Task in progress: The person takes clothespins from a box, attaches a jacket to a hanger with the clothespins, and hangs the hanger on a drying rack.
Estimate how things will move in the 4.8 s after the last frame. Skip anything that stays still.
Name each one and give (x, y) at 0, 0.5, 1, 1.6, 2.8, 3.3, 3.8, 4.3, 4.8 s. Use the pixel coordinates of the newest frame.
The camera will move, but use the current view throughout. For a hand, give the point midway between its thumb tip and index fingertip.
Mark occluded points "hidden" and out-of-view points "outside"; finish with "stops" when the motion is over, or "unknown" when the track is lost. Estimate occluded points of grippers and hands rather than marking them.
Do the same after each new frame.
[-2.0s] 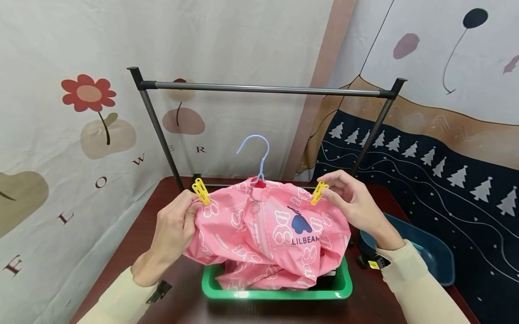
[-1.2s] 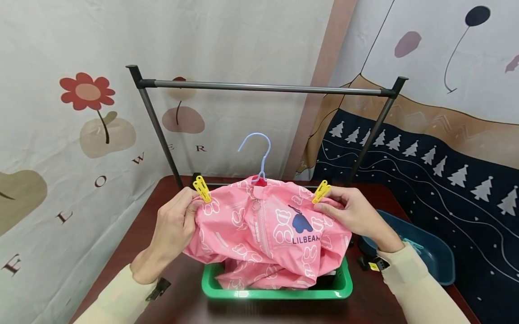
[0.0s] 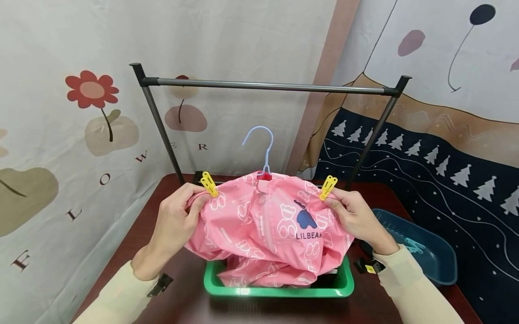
pink jacket on blue hanger with yellow clothespins: (271, 225) (272, 221) (274, 215) (276, 214) (276, 215) (276, 215) (277, 214) (273, 214) (272, 213)
green plastic basket: (279, 271) (279, 271) (279, 271) (279, 271) (278, 267) (277, 268) (274, 266) (262, 264) (248, 261)
black jacket on blue hanger: hidden hidden (214, 245) (214, 245) (214, 245) (214, 245) (212, 243) (204, 241) (196, 235)
left hand: (202, 198) (193, 193) (185, 199) (190, 227) (209, 244) (208, 244) (204, 244) (192, 243) (179, 243)
right hand: (316, 201) (324, 196) (330, 195) stops

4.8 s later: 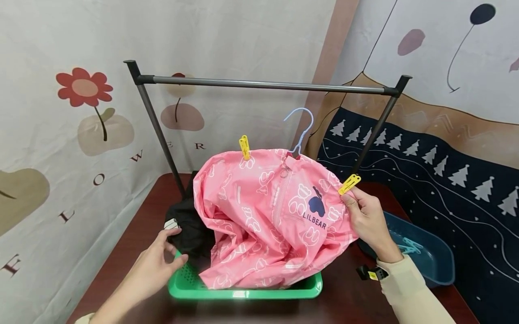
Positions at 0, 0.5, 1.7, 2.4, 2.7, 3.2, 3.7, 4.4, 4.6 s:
green plastic basket: (247, 262) (232, 260) (208, 254) stops
black jacket on blue hanger: (195, 236) (187, 236) (176, 236) (172, 241) stops
left hand: (177, 244) (163, 243) (140, 241) (157, 231) (204, 242) (239, 256) (255, 262) (252, 258) (251, 254)

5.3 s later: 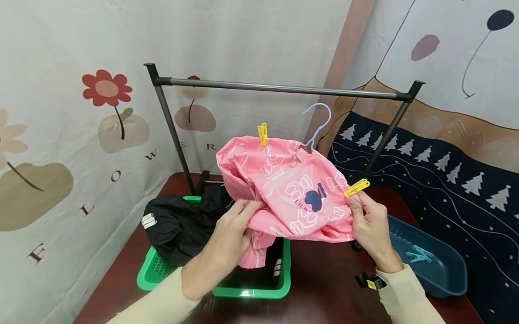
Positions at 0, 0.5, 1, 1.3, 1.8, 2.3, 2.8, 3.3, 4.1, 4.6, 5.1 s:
pink jacket on blue hanger with yellow clothespins: (285, 193) (292, 186) (305, 179) (314, 177) (329, 176) (333, 175) (333, 181) (338, 183) stops
left hand: (257, 218) (264, 201) (278, 184) (287, 183) (304, 188) (309, 185) (312, 209) (319, 221) (283, 198) (252, 179) (213, 159)
right hand: (339, 199) (346, 197) (361, 192) (371, 188) (381, 181) (381, 176) (384, 179) (390, 181) stops

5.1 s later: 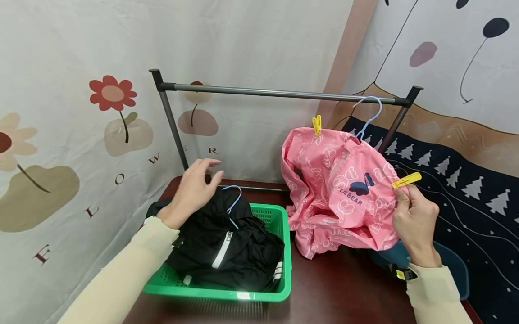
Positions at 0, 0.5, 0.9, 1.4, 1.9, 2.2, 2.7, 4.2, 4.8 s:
pink jacket on blue hanger with yellow clothespins: (338, 190) (339, 189) (339, 189) (339, 189) (338, 188) (337, 188) (339, 179) (346, 185) (347, 185)
left hand: (214, 168) (179, 144) (166, 120) (165, 115) (166, 118) (169, 126) stops
right hand: (391, 190) (392, 190) (391, 190) (392, 190) (391, 190) (392, 187) (395, 170) (395, 180) (398, 182)

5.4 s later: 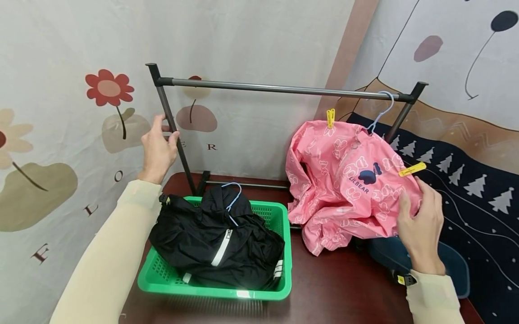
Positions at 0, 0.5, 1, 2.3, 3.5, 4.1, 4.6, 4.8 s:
left hand: (165, 122) (165, 122) (165, 122) (165, 122) (185, 171) (199, 208) (198, 213) (197, 212)
right hand: (404, 185) (399, 198) (376, 208) (312, 226) (282, 230) (269, 227) (261, 222) (260, 220)

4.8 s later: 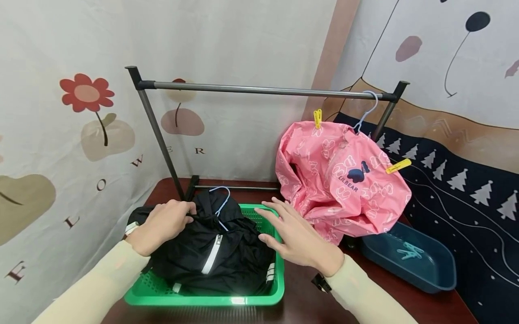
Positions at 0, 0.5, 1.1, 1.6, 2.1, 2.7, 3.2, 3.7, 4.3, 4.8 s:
black jacket on blue hanger: (208, 246) (207, 245) (208, 239) (205, 235) (205, 229) (204, 226) (213, 227) (225, 228) (232, 226) (232, 228)
left hand: (186, 219) (186, 216) (186, 206) (183, 195) (177, 185) (166, 177) (177, 179) (181, 174) (174, 179) (171, 178)
right hand: (250, 224) (243, 225) (235, 224) (236, 224) (245, 233) (251, 226) (262, 223) (280, 221) (293, 218) (296, 224)

